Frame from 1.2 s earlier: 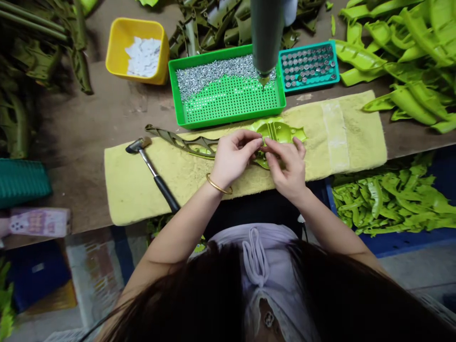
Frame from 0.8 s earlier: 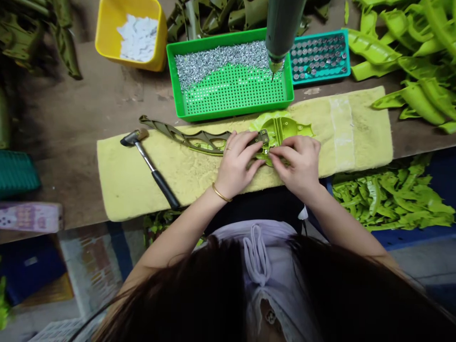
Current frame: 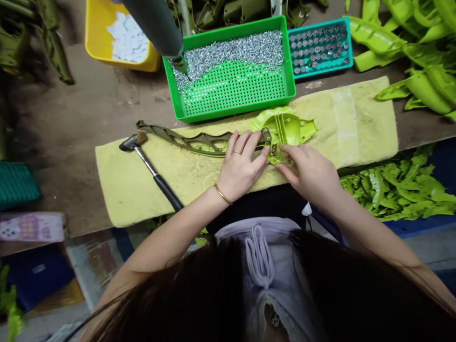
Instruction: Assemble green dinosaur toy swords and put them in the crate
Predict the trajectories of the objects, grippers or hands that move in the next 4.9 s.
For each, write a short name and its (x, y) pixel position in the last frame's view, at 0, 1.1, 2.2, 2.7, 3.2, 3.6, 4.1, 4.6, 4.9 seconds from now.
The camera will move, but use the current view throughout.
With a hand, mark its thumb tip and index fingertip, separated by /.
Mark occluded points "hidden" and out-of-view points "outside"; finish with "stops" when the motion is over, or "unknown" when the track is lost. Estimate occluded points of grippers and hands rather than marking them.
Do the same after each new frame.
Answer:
left hand: (268, 161)/(268, 151) (275, 150)/(268, 154) (267, 155)/(265, 153) (263, 150)/(264, 149) (266, 152)/(265, 153) (265, 151)/(265, 151) (263, 150)/(264, 150) (261, 155)/(263, 154) (263, 156)/(264, 156)
right hand: (277, 165)/(277, 151) (280, 160)/(277, 156) (280, 159)/(281, 154) (280, 158)/(279, 152) (280, 159)/(271, 144) (273, 159)/(268, 151) (268, 153)/(270, 152) (268, 154)/(267, 150) (270, 151)/(271, 148)

